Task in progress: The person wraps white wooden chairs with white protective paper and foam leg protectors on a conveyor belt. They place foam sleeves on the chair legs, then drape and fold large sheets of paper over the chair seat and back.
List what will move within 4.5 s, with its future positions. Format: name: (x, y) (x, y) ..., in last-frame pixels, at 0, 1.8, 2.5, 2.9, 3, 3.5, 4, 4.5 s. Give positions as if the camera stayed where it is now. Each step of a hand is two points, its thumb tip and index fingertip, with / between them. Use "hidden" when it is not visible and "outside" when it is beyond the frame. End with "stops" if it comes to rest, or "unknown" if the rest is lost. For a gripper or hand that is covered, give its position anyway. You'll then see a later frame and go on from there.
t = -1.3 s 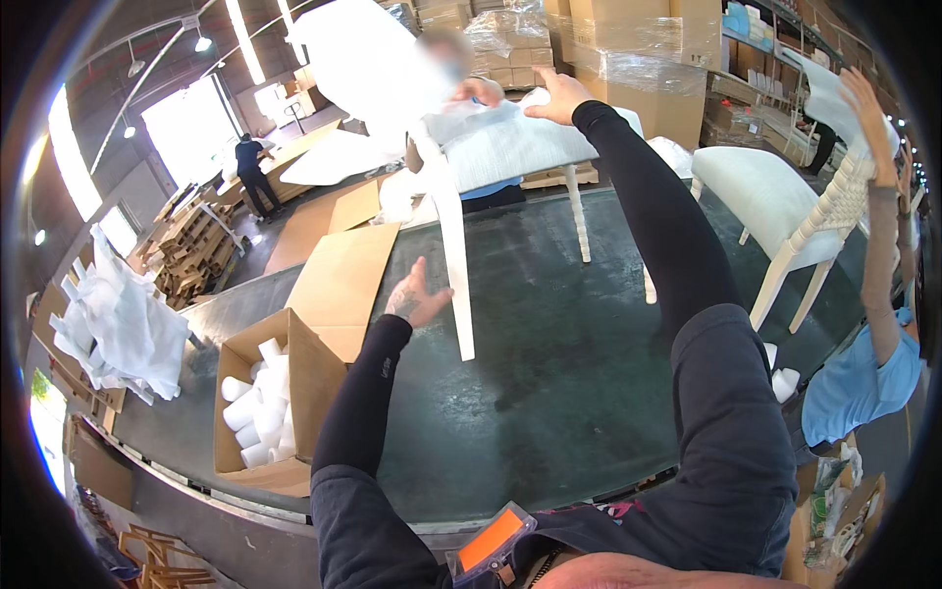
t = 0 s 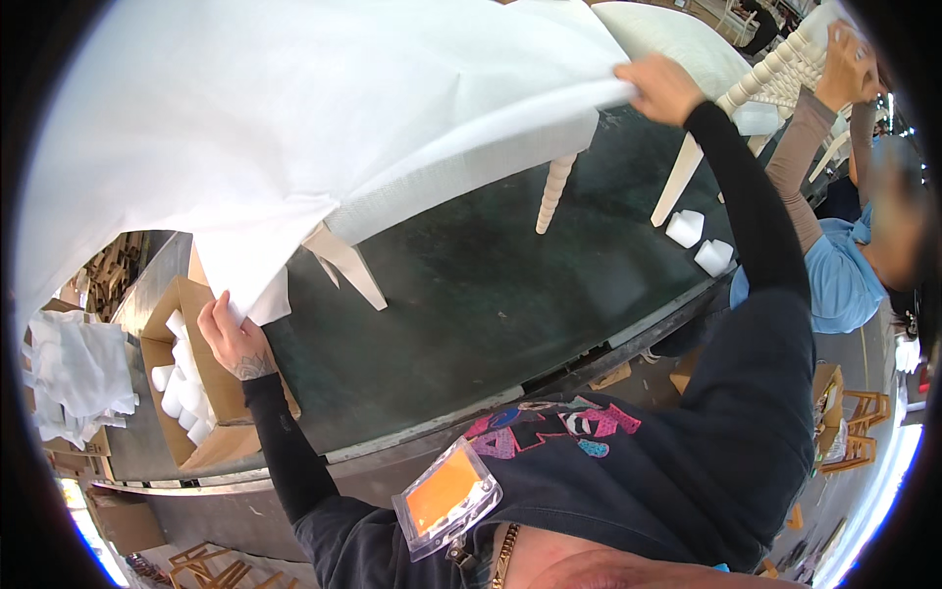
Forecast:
large white protective sheet: (339, 110) (276, 95) (276, 95) (276, 95) (229, 149) (241, 209) (270, 207) (293, 225)
white foam leg sleeve: hidden (189, 398) (364, 334) (466, 407) (459, 411) (296, 354) (288, 329) (329, 288)
left hand: (232, 319)/(222, 292) (216, 389)/(190, 362) (326, 335)/(309, 313) (204, 193)/(165, 164) (201, 192)/(180, 167) (256, 254)/(254, 246) (315, 251)/(320, 256) (312, 232)/(324, 192)
right hand: (635, 93)/(619, 75) (427, 399)/(419, 385) (387, 341)/(378, 337) (472, 438)/(484, 412) (465, 442)/(475, 416) (327, 393)/(318, 353) (287, 355)/(304, 314) (339, 310)/(339, 277)

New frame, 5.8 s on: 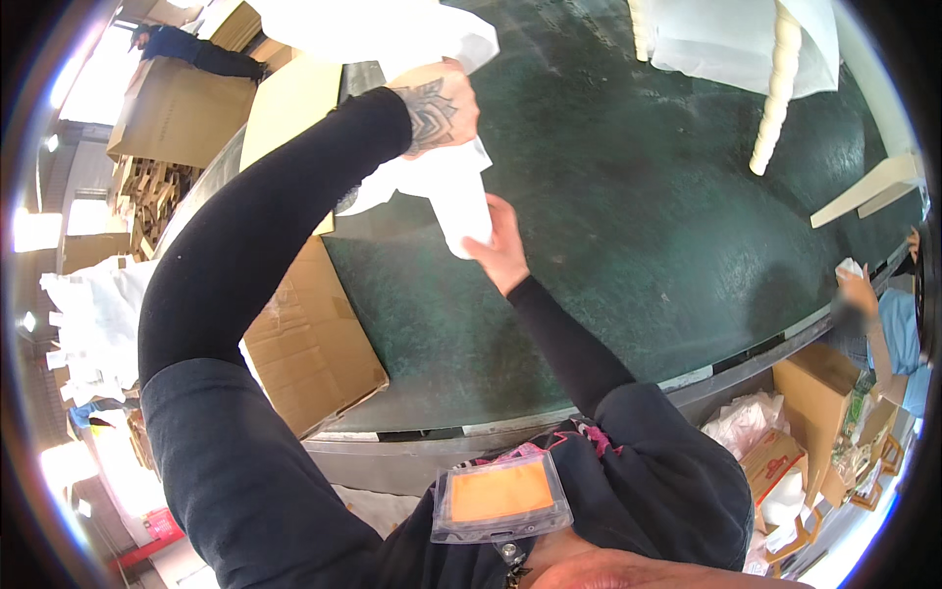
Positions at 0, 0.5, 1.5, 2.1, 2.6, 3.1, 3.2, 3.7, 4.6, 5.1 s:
large white protective sheet: (397, 44) outside hidden hidden hidden outside outside outside outside outside
white wooden chair: (427, 29) outside outside outside outside outside outside outside outside outside
white foam leg sleeve: (464, 218) (434, 223) stops
white foam leg sleeve: hidden hidden (718, 253) (766, 198) (746, 136) (652, 266) (600, 253) (620, 271) (641, 176) (639, 180)
left hand: (422, 130)/(424, 123) (486, 158)/(482, 157) (689, 297)/(696, 243) (832, 98)/(821, 78) (854, 69)/(848, 60) outside outside (675, 98)/(670, 91) (664, 28)/(667, 22) (684, 84)/(678, 73)
right hand: (475, 227)/(480, 209) (547, 253)/(525, 268) (711, 289)/(685, 243) (775, 220)/(783, 169) (747, 160)/(763, 138) (706, 292)/(715, 243) (671, 280)/(682, 229) (682, 283)/(695, 242) (662, 190)/(673, 168) (683, 179)/(648, 173)

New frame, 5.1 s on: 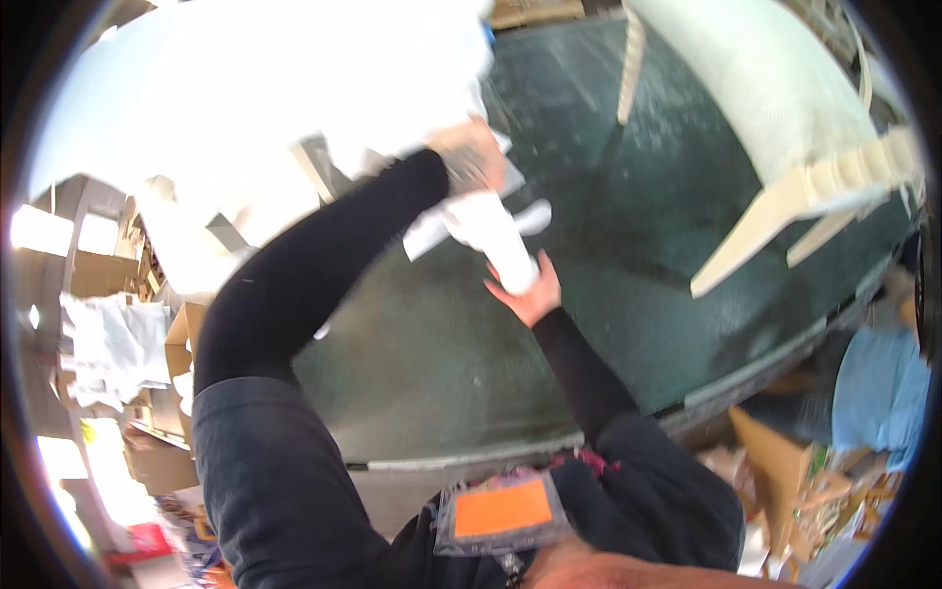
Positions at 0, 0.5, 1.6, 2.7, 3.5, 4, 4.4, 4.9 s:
large white protective sheet: (280, 96) (188, 243) (176, 391) (164, 377) (153, 369) (153, 364) (146, 385) (148, 393)
white wooden chair: (294, 140) (243, 271) (248, 389) (239, 367) (241, 364) (234, 355) (221, 372) (213, 383)
white foam leg sleeve: (508, 258) (407, 372) hidden hidden hidden hidden hidden hidden
left hand: (478, 178)/(465, 171) (468, 445)/(487, 423) (153, 462)/(148, 450) (174, 436)/(170, 421) (194, 419)/(189, 396) (163, 438)/(160, 408) (161, 432)/(157, 422) (152, 436)/(144, 424)
right hand: (545, 252)/(515, 250) (610, 284)/(611, 270) (451, 448)/(496, 397) (303, 393)/(285, 331) (309, 376)/(283, 321) (322, 335)/(297, 277) (283, 353)/(266, 293) (259, 383)/(245, 320)

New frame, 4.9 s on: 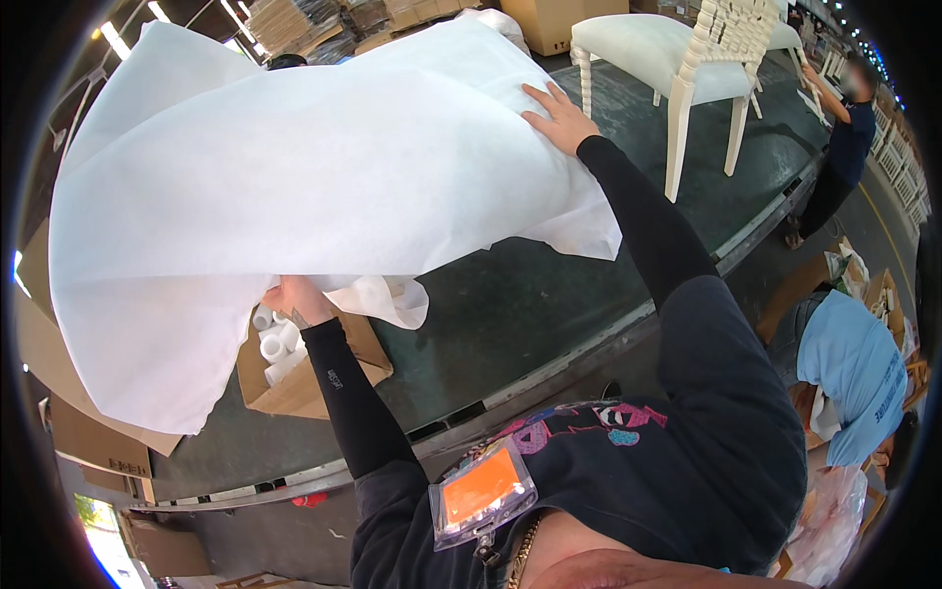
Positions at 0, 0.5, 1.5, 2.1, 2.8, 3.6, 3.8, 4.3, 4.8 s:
large white protective sheet: (316, 184) (305, 189) (304, 190) (310, 192) (289, 193) (308, 203) (304, 204) (303, 209) (287, 232)
white wooden chair: (383, 214) (375, 220) (368, 215) (368, 216) (337, 247) (364, 225) (361, 227) (350, 235) (347, 261)
left hand: (281, 243)/(264, 240) (280, 249)/(260, 249) (273, 253)/(257, 251) (277, 257)/(263, 256) (255, 243)/(255, 246) (255, 262)/(246, 263) (250, 267)/(243, 269) stops
right hand: (521, 117)/(522, 85) (517, 119)/(518, 88) (512, 125)/(512, 95) (510, 133)/(513, 103) unknown

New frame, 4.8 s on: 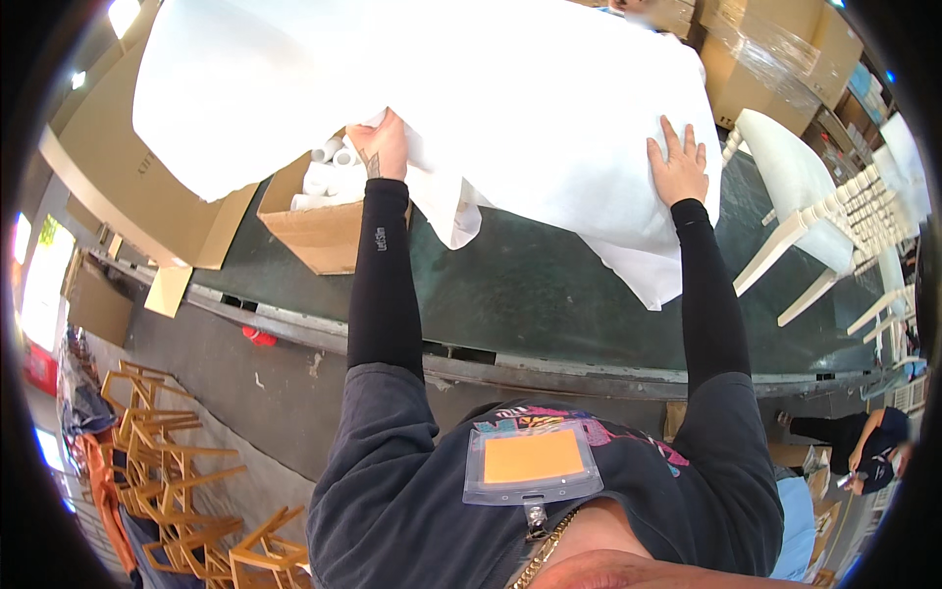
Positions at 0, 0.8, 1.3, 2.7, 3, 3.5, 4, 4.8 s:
large white protective sheet: (449, 88) (373, 77) (511, 34) (497, 53) stops
white wooden chair: (508, 155) (447, 131) (535, 104) (521, 104) stops
cardboard box of foam sleeves: (327, 206) (327, 206) (327, 206) (455, 290) (568, 299) (680, 290) (710, 275) (710, 275)
white wooden chair: (807, 206) (807, 206) (807, 206) (807, 206) (807, 206) (807, 206) (807, 206) (808, 186)
left hand: (397, 91)/(395, 89) (321, 112)/(329, 118) (431, 4)/(425, 5) (550, 348)/(546, 336) (626, 402)/(631, 375) (599, 355)/(598, 341) (773, 250)/(758, 202) (763, 97)/(739, 77)
right hand: (647, 144)/(666, 120) (619, 124)/(637, 99) (649, 82)/(678, 69) (540, 274)/(541, 272) (623, 318)/(619, 307) (722, 324)/(722, 317) (856, 259)/(862, 267) (829, 188)/(831, 188)

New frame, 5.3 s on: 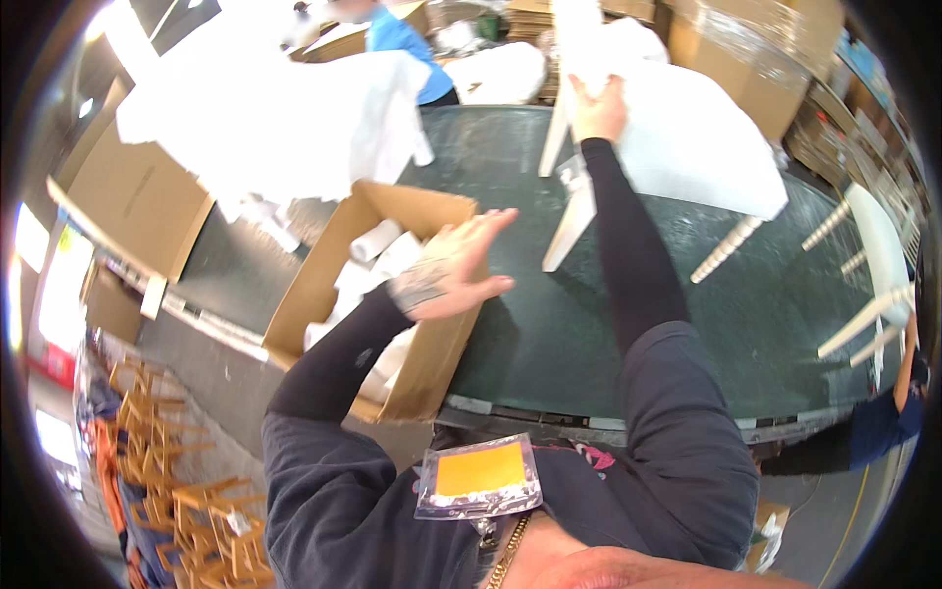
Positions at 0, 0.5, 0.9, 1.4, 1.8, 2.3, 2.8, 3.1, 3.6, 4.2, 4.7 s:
cardboard box of foam sleeves: (375, 302) (386, 304) (435, 297) (451, 298) (478, 315) (672, 368) (690, 361) (719, 351) (711, 335) (704, 329) (711, 337)
white wooden chair: (662, 140) (639, 134) (639, 134) (639, 134) (639, 134) (639, 134) (656, 130) (616, 103) (587, 120) stops
left hand: (501, 269)/(501, 208) (298, 326)/(300, 315) (349, 344)/(355, 337) (360, 325)/(367, 319) (432, 392)/(432, 374) (521, 371)/(528, 367) (585, 94)/(541, 69) (552, 74)/(511, 44) (489, 242)/(482, 217) (417, 391)/(395, 361) (419, 388)/(397, 363)
right hand: (569, 71)/(606, 72) (461, 320)/(483, 296) (514, 296)/(515, 257) (533, 293)/(540, 259) (590, 277)/(583, 256) (624, 308)/(640, 303) (613, 366)/(621, 357) (671, 334)/(677, 316) (678, 318)/(696, 312) (661, 317)/(687, 304) (652, 322)/(683, 308)

